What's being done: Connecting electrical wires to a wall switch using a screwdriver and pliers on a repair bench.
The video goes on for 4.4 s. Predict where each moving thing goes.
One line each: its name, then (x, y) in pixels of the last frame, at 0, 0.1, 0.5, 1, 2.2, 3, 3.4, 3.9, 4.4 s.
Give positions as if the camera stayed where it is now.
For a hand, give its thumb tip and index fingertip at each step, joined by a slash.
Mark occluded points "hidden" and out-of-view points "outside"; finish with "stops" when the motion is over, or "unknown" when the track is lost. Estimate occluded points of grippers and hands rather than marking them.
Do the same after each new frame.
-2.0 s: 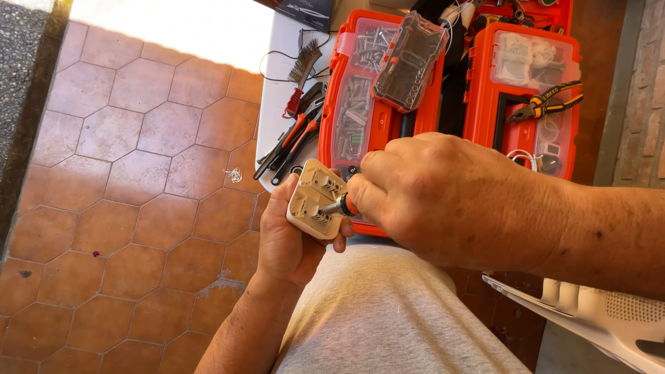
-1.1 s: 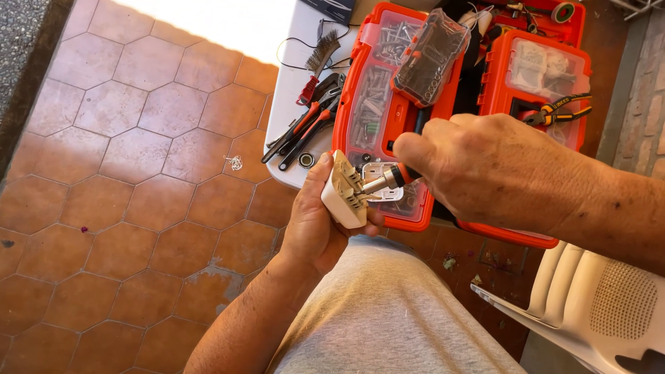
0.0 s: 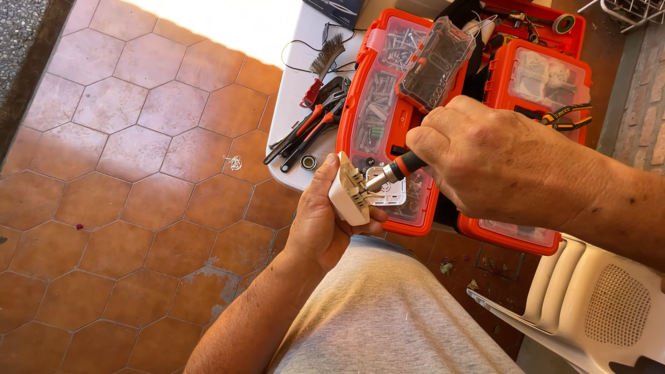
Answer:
white double wall switch: (349, 190) (351, 190) (352, 191) (350, 191) (360, 162) (356, 156) (335, 160) (333, 182) (332, 212)
black and red screwdriver: (399, 168) (402, 172) (403, 175) (406, 174) (397, 207) (390, 208) (359, 209) (345, 219) (429, 235)
left hand: (333, 156)/(351, 169) (335, 156)/(362, 166) (337, 155)/(365, 162) (335, 158)/(360, 166) (343, 135)/(352, 151) (337, 169)/(335, 140) (320, 175)/(316, 145) (304, 180)/(325, 154) (322, 192)/(334, 183)
right hand: (435, 160)/(429, 156) (462, 149)/(438, 153) (445, 153)/(437, 156) (425, 178)/(428, 149) (364, 191)/(386, 158) (363, 180)/(388, 156) (345, 183)/(364, 161) (345, 202)/(357, 189) (406, 225)/(426, 208)

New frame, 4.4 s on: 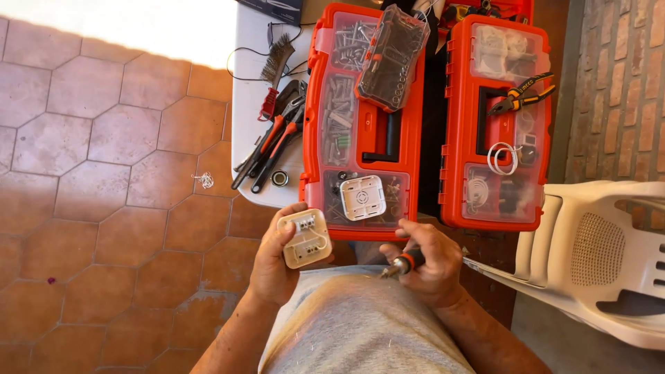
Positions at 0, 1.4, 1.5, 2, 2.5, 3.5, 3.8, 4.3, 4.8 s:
white double wall switch: (306, 238) (377, 207) stops
black and red screwdriver: (405, 263) (434, 162) (432, 162) (413, 172) (379, 164) (394, 158) stops
white square switch back plate: (363, 197) (412, 190) (410, 193) (387, 212) (371, 230) (437, 224) (424, 246) (385, 254) (406, 261)
yellow and black pliers: (519, 97) (519, 97) (519, 97) (519, 97) (519, 97) (519, 97) (519, 97) (620, 108) (487, 211)
left hand: (289, 222)/(302, 205) (362, 195)/(347, 188) (362, 196)/(346, 191) (389, 205)/(379, 189) (375, 227)/(360, 204) (426, 216)/(435, 183) (406, 233)/(430, 208) (370, 238)/(397, 215) (384, 241)/(418, 214)
right hand: (383, 243)/(400, 222) (426, 169)/(436, 177) (424, 172)/(434, 178) (409, 188)/(409, 186) (384, 176)/(381, 156) (530, 111)/(529, 70) (546, 100)/(544, 89) (589, 153)/(597, 139) (508, 222)/(500, 221)

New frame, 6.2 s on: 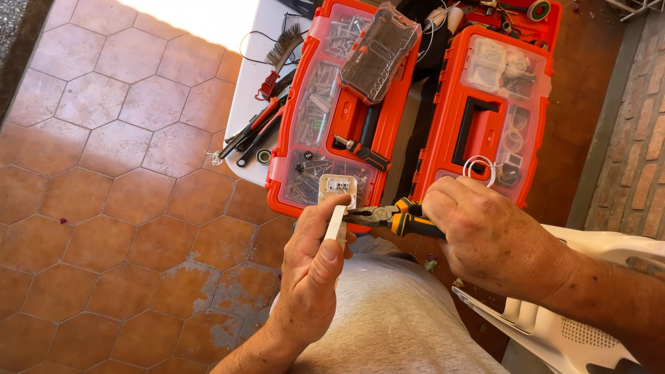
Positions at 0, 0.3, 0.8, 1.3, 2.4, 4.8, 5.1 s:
white square switch back plate: (336, 229) (340, 243) (339, 266) (334, 269) (347, 237) hidden (367, 228)
yellow and black pliers: (401, 218) (403, 224) (410, 237) (417, 246) (403, 230) (478, 124) (498, 131)
left hand: (333, 242)/(352, 197) (335, 243)/(353, 204) (325, 244)/(363, 223) (317, 239)/(370, 235) (351, 239)/(364, 218) unknown
right hand: (465, 227)/(447, 229) (426, 241)/(417, 192) (433, 250)/(429, 236) (434, 258)/(435, 253) (426, 240)/(426, 229) (470, 135)/(495, 120) (477, 135)/(497, 119)

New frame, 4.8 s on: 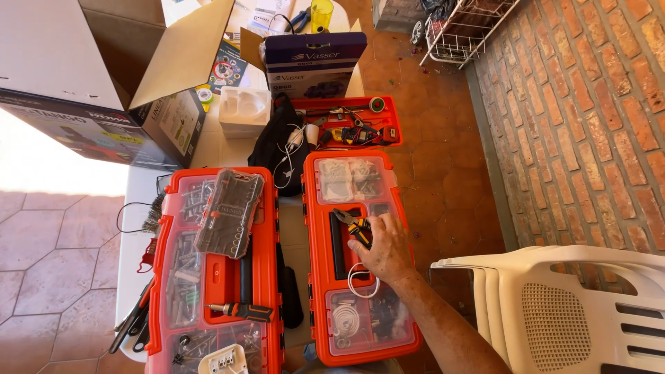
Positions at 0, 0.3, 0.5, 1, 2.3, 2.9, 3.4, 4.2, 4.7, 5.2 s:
black and red screwdriver: (243, 311) (243, 311) (243, 311) (237, 313) outside outside outside outside outside outside
yellow and black pliers: (357, 228) (367, 238) stops
right hand: (352, 242)/(368, 221) (349, 252)/(359, 231) (284, 290)/(288, 276) (234, 323)/(244, 316) outside outside outside outside outside outside

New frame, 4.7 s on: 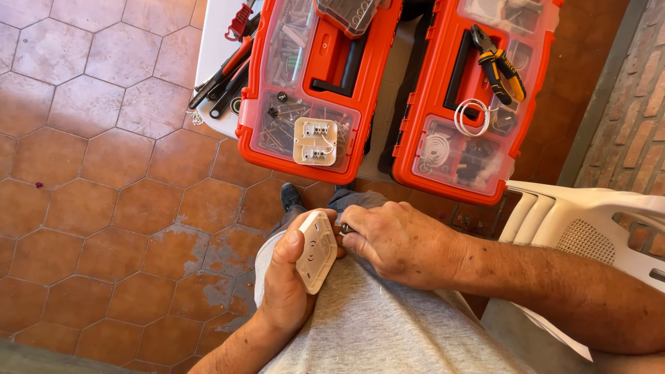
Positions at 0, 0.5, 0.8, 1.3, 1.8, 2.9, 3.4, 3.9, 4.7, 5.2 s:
black and red screwdriver: (346, 229) (338, 216) (331, 211) (322, 201) hidden hidden (268, 182) (247, 219) (241, 234) (247, 236)
white square switch back plate: (316, 250) (314, 242) (312, 237) (306, 216) (282, 203) (256, 230) (191, 265) (198, 263) (211, 266) (227, 267)
left hand: (295, 236)/(332, 218) (301, 230)/(332, 213) (302, 226)/(330, 208) (306, 218)/(325, 214) (300, 211)/(296, 184) (287, 242)/(250, 217) (238, 281)/(197, 241) (178, 293)/(230, 228) (203, 299)/(245, 235) (259, 297)/(250, 243)
right hand: (347, 240)/(360, 233) (335, 228)/(359, 237) (326, 221)/(348, 233) (317, 210)/(340, 225) (287, 194)/(309, 214) (244, 209)/(265, 229) (259, 196)/(271, 221) (246, 234)/(262, 246) (234, 244)/(259, 263) (244, 242)/(269, 265)

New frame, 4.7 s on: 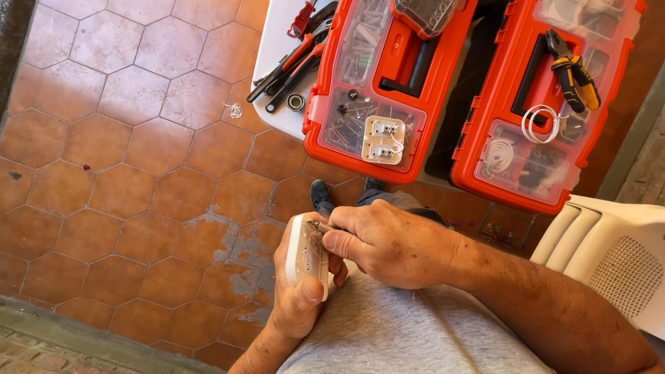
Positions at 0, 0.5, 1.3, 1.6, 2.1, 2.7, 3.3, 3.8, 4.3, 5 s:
black and red screwdriver: (326, 229) (333, 231) (314, 215) (328, 216) (352, 218) (335, 209) (327, 216) (376, 235) (380, 217) (377, 173)
white square switch back plate: (306, 257) (316, 259) (315, 233) (314, 232) (278, 241) (293, 242) (309, 245) (314, 245) (301, 250) (312, 242)
left hand: (314, 288)/(327, 230) (354, 290)/(331, 237) (355, 242)/(314, 216) (357, 241)/(309, 214) (304, 244)/(281, 213) (271, 267)/(314, 206) (312, 272)/(331, 220) (345, 280)/(331, 218) (362, 255)/(295, 226) (269, 258)/(350, 207)
right hand: (323, 237)/(341, 258) (332, 236)/(351, 260) (314, 217)/(331, 238) (311, 218)/(329, 240) (333, 184)/(337, 208) (332, 214)/(338, 239) (329, 224)/(337, 254) (334, 219)/(349, 244) (335, 172)/(344, 195) (368, 182)/(362, 183)

